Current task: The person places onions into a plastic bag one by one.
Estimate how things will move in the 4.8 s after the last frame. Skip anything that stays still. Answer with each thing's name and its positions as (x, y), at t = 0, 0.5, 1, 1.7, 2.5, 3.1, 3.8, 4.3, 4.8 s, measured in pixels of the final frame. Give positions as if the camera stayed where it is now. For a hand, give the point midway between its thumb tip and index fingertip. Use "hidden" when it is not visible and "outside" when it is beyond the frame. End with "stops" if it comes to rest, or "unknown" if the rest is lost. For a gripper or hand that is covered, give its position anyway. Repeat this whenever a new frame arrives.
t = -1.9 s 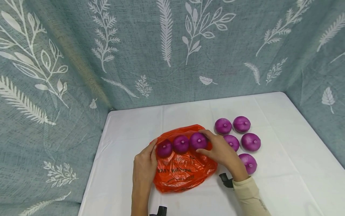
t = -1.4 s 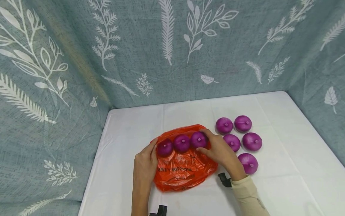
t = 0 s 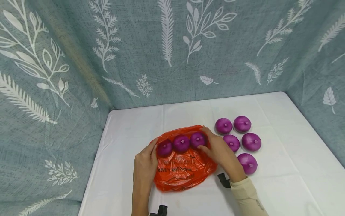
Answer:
right hand: (192, 136) (204, 129) (223, 123) (251, 125) (249, 144) (242, 153) (240, 158) stops

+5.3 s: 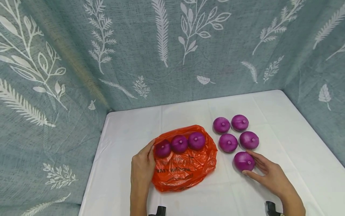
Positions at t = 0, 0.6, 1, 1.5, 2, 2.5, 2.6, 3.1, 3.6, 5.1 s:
purple onion: (244, 162) (242, 161) (241, 157) (239, 151) (234, 146) (227, 144) (227, 144) (221, 144) (212, 147) (181, 151)
right hand: (235, 159) (234, 158) (232, 154) (231, 150) (226, 145) (220, 143) (219, 143) (213, 143) (204, 145) (175, 149)

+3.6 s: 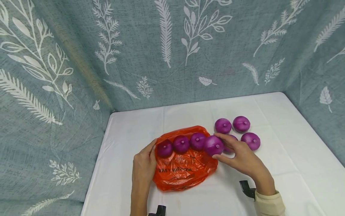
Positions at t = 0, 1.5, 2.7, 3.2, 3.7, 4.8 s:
purple onion: (213, 146) (184, 150) (168, 153) (165, 157) (163, 161) (154, 171)
left hand: (150, 142) (149, 142) (149, 142) (148, 142) (148, 143) (143, 148)
right hand: (206, 144) (177, 148) (161, 152) (158, 156) (156, 160) (148, 166)

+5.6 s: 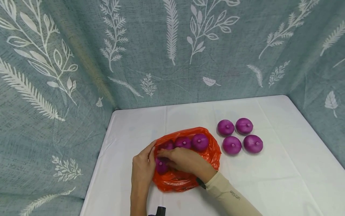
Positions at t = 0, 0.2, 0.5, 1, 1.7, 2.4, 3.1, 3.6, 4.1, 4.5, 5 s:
right hand: (156, 159) (158, 158) (163, 153) (178, 137) (227, 120) (255, 127) (257, 136) (251, 138) (247, 140) (245, 140) (244, 141)

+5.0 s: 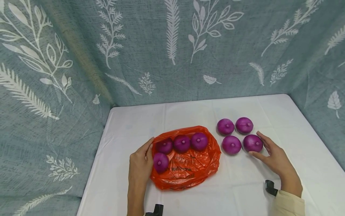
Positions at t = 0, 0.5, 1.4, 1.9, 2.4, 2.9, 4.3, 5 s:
purple onion: (253, 143) (253, 143) (256, 140) (255, 139) (252, 137) (249, 136) (231, 137) (227, 138)
right hand: (244, 141) (243, 142) (246, 138) (245, 136) (243, 135) (237, 134) (221, 136) (218, 136)

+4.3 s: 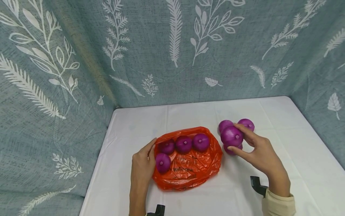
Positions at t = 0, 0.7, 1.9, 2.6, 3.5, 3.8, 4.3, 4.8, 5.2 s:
purple onion: (232, 137) (228, 138) (213, 141) (204, 146) (192, 153) (188, 155) (184, 157) (182, 159) (180, 162)
right hand: (223, 136) (220, 136) (203, 140) (195, 145) (183, 152) (179, 154) (175, 156) (173, 158) (171, 160)

